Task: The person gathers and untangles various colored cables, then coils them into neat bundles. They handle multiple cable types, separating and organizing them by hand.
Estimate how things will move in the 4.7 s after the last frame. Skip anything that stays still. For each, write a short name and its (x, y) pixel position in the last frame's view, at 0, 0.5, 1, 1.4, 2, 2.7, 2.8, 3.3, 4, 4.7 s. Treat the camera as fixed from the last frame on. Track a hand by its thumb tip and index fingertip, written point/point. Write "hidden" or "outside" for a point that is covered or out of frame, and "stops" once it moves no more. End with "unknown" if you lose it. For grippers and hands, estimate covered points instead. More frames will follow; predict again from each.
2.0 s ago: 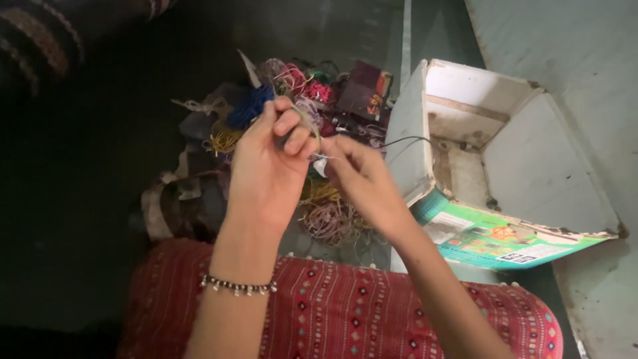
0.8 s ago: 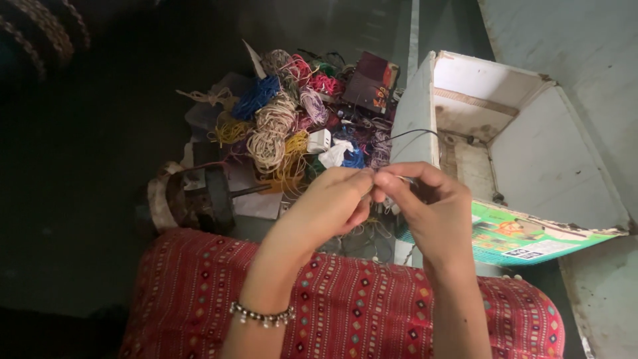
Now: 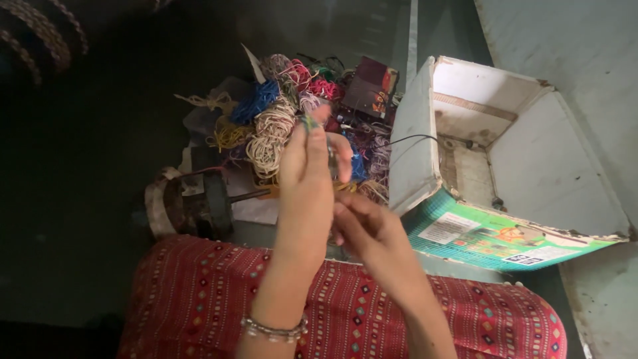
green, yellow and blue twisted cable: (314, 130) (300, 143) (370, 199) (347, 202) (282, 110) (377, 201) (370, 181) (294, 110) (372, 189) (364, 183)
left hand: (317, 129)/(334, 108) (327, 170)/(320, 150) (366, 166)/(385, 216) (343, 155)/(368, 168) (314, 117)/(318, 112) (367, 157)/(373, 189) (347, 140)/(362, 166) (317, 104)/(322, 100) (364, 160)/(367, 200) (354, 140)/(353, 177)
right hand: (337, 211)/(323, 217) (353, 219)/(347, 206) (386, 171)/(383, 167) (372, 183)/(363, 163) (345, 207)/(337, 201) (394, 165)/(382, 173) (381, 170)/(366, 168) (327, 219)/(317, 220) (378, 170)/(380, 164) (380, 166)/(355, 173)

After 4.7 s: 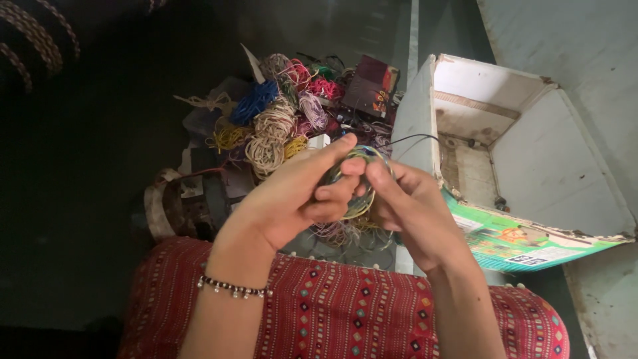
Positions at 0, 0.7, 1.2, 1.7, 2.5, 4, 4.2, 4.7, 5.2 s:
green, yellow and blue twisted cable: (359, 183) (351, 192) (358, 176) (337, 119) (353, 186) (346, 151) (369, 168) (365, 147) (302, 88)
left hand: (349, 140)/(348, 178) (340, 135)/(351, 186) (333, 131)/(335, 161) (309, 89)/(333, 97) (352, 143)/(355, 185) (349, 161)/(340, 146) (368, 149)/(365, 185) (359, 104)/(386, 139) (320, 88)/(324, 74)
right hand: (375, 166)/(350, 173) (371, 163)/(361, 178) (384, 146)/(366, 151) (348, 169)/(330, 165) (366, 163)/(370, 152) (363, 169)/(366, 153) (377, 152)/(376, 139) (390, 149)/(366, 143) (335, 188)/(326, 191)

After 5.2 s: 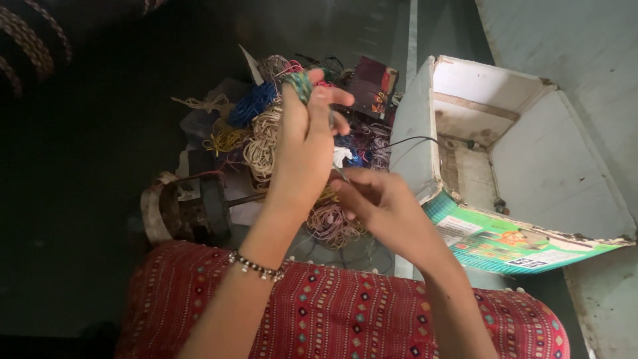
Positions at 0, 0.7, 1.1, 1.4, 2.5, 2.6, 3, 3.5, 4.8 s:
green, yellow and blue twisted cable: (302, 90) (366, 183) (337, 126) (298, 113) (377, 165) (373, 161) (354, 118) (323, 96) (353, 159)
left hand: (321, 89)/(324, 76) (369, 137)/(374, 182) (317, 94)/(340, 108) (281, 83)/(303, 84) (373, 126)/(371, 169) (367, 117)/(374, 165) (323, 76)/(364, 100) (363, 112)/(341, 111) (363, 110)/(358, 152)
right hand: (335, 190)/(326, 193) (384, 148)/(379, 146) (372, 159)/(359, 173) (342, 177)/(330, 173) (385, 142)/(381, 147) (393, 136)/(386, 145) (368, 159)/(361, 174) (348, 188)/(341, 185) (374, 152)/(353, 143)

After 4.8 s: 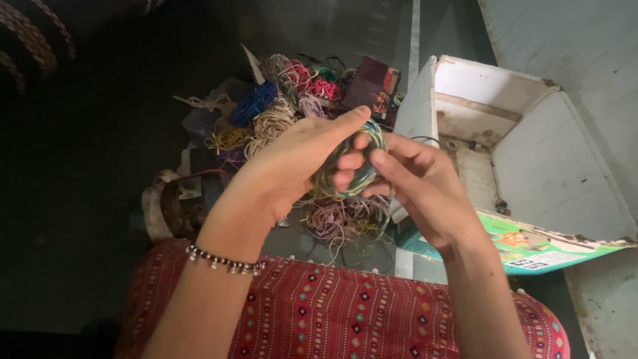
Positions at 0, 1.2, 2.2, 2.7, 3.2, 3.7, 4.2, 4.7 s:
green, yellow and blue twisted cable: (355, 160) (352, 151) (332, 90) (349, 151) (357, 183) (369, 151) (372, 166) (336, 112)
left hand: (365, 111)/(360, 153) (356, 96)/(368, 140) (368, 118)/(350, 102) (343, 134)/(333, 156) (376, 129)/(367, 190) (367, 100)/(381, 137) (368, 101)/(366, 153) (332, 72)/(357, 98)
right hand: (376, 153)/(355, 144) (383, 131)/(355, 131) (341, 201)/(329, 174) (353, 169)/(352, 161) (372, 156)/(375, 136) (378, 166)/(368, 170) (386, 147)/(372, 137) (350, 169)/(336, 162)

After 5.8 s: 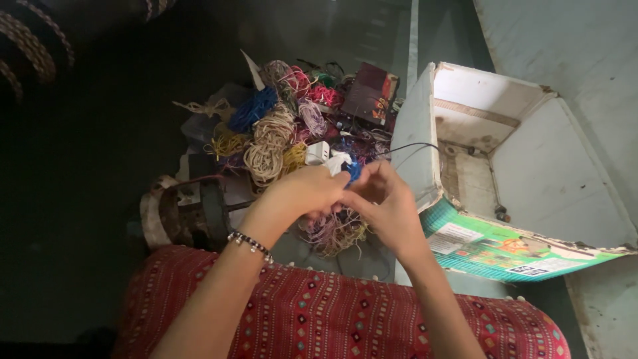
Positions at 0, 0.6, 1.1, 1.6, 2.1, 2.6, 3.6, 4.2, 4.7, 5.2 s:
green, yellow and blue twisted cable: (339, 199) (345, 191) (349, 183) (358, 107) (353, 150) (394, 166) (378, 90) (371, 74) (376, 47) (400, 37)
left hand: (346, 177)/(331, 207) (362, 143)/(352, 193) (358, 143)/(353, 184) (369, 48)/(364, 101) (377, 115)/(372, 145) (433, 142)/(423, 167) (401, 41)/(397, 65) (384, 10)/(380, 51) outside/(382, 12) (462, 6)/(444, 24)
right hand: (345, 194)/(360, 181) (365, 164)/(371, 191) (377, 183)/(358, 195) (409, 99)/(400, 120) (381, 175)/(376, 171) (425, 191)/(416, 190) (441, 96)/(427, 121) outside (359, 80)/(366, 30) (383, 73)/(374, 73)

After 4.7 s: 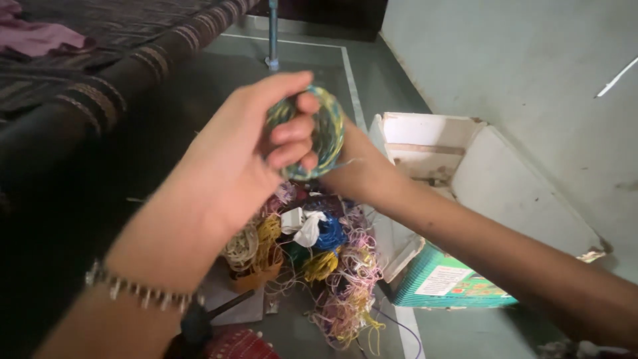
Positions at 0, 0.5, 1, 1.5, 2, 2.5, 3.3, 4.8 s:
green, yellow and blue twisted cable: (307, 134) (329, 114) (283, 143) (270, 159) (282, 181) (306, 195) (304, 170) (266, 148)
left hand: (305, 76)/(301, 112) (375, 83)/(364, 102) (288, 108)/(302, 129) (291, 167)/(276, 180) (288, 179)/(287, 209) (311, 156)/(308, 198) (302, 145)/(280, 173) (253, 105)/(261, 126)
right hand: (301, 160)/(295, 115) (323, 146)/(315, 146) (278, 242)/(286, 243) (282, 213)/(289, 209) (286, 188)/(283, 168) (328, 180)/(312, 173) (333, 204)/(337, 204) (315, 223)/(321, 230)

